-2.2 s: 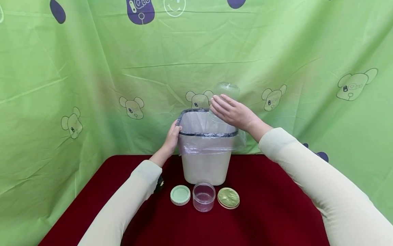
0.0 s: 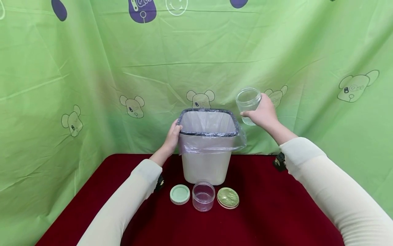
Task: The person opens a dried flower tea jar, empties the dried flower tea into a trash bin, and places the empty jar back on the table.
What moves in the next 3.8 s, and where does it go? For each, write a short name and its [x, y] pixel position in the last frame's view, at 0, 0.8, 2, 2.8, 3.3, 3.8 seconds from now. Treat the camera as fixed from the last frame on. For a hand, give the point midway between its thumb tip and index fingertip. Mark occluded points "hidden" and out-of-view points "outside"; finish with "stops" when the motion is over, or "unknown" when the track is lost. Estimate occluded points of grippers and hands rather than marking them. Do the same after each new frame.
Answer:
clear glass jar: [250, 107] [254, 124] [252, 152] [249, 168] [248, 174] [246, 175]
right hand: [254, 104] [257, 121] [257, 150] [251, 167] [249, 174] [252, 174]

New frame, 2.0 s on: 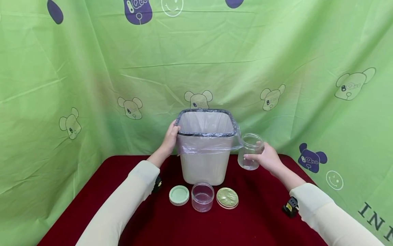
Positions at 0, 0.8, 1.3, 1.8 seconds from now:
clear glass jar: [251, 152] [248, 168] [246, 173] [245, 174]
right hand: [255, 150] [249, 167] [248, 173] [251, 173]

